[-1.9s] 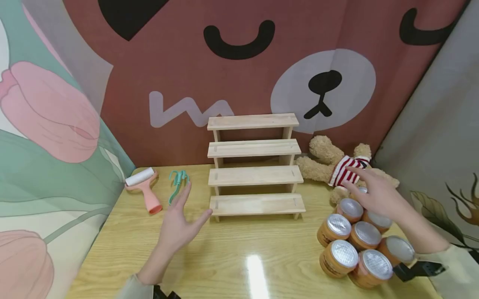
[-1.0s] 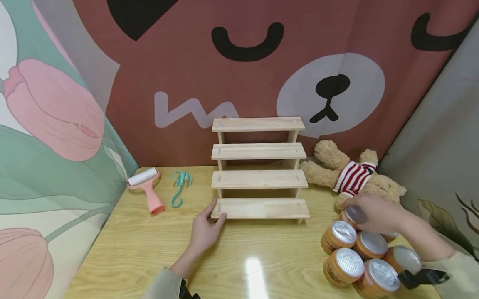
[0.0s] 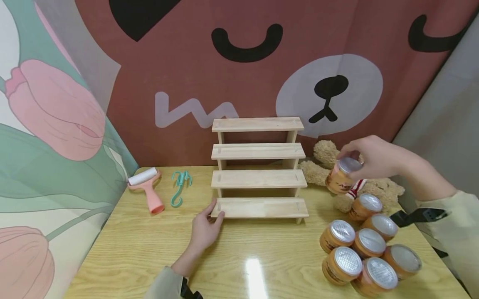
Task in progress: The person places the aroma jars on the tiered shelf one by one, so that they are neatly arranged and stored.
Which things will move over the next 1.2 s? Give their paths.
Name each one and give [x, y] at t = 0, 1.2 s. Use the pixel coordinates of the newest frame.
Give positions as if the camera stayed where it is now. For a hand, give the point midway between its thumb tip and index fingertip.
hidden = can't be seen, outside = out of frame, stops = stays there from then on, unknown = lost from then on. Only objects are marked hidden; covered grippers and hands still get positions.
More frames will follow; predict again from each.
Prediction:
orange aroma jar with silver lid: [343, 176] [265, 117]
right hand: [344, 168] [266, 104]

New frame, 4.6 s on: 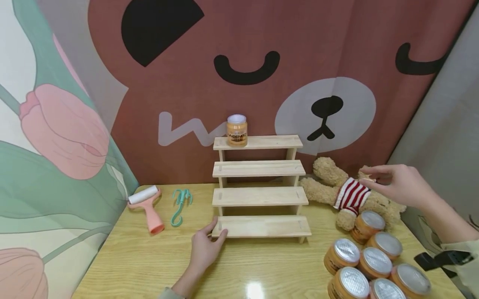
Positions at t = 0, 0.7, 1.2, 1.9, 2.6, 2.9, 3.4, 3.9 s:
orange aroma jar with silver lid: [368, 227] [368, 227] [367, 226] [367, 225] [363, 195] [353, 177] [334, 150] [310, 132]
right hand: [364, 178] [367, 200] [364, 214] [367, 219] [364, 186] [352, 166] [334, 140] [311, 120]

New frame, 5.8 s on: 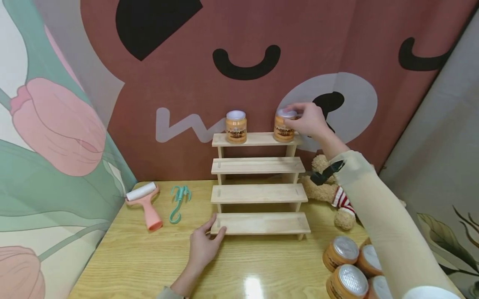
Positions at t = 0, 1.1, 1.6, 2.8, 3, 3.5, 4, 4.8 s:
orange aroma jar with silver lid: [341, 253] [341, 253] [341, 253] [341, 253] [341, 253] [340, 254] [338, 231] [306, 174]
right hand: [287, 115] [301, 111] [323, 138] [344, 233] [344, 244] [342, 251] [339, 226] [309, 167]

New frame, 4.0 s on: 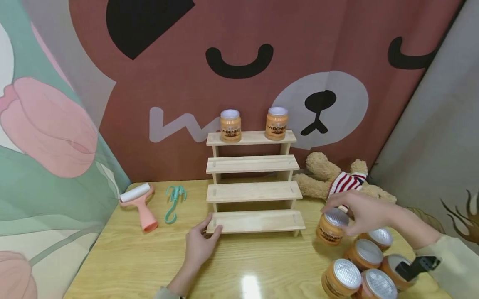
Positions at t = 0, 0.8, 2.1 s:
orange aroma jar with silver lid: [332, 227] [300, 171] [244, 153]
right hand: [333, 222] [303, 165] [243, 149]

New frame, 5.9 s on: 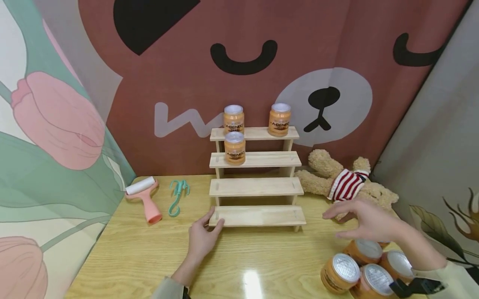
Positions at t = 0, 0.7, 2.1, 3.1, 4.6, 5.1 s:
orange aroma jar with silver lid: [341, 273] [340, 273] [313, 178] [288, 145] [280, 149] [279, 147]
right hand: [330, 228] [341, 271] [316, 172] [292, 137] [284, 139] [283, 140]

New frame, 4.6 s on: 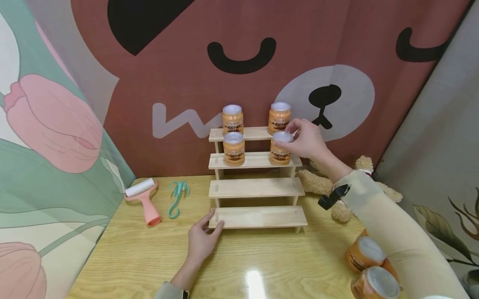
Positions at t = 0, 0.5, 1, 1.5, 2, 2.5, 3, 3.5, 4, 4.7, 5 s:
orange aroma jar with silver lid: [378, 236] [378, 236] [378, 236] [378, 236] [378, 236] [378, 236] [378, 236] [378, 236] [378, 237] [373, 225] [361, 209]
right hand: [284, 139] [283, 140] [287, 141] [321, 157] [350, 178] [358, 194] [363, 206] [366, 221] [372, 226] [374, 220] [361, 200]

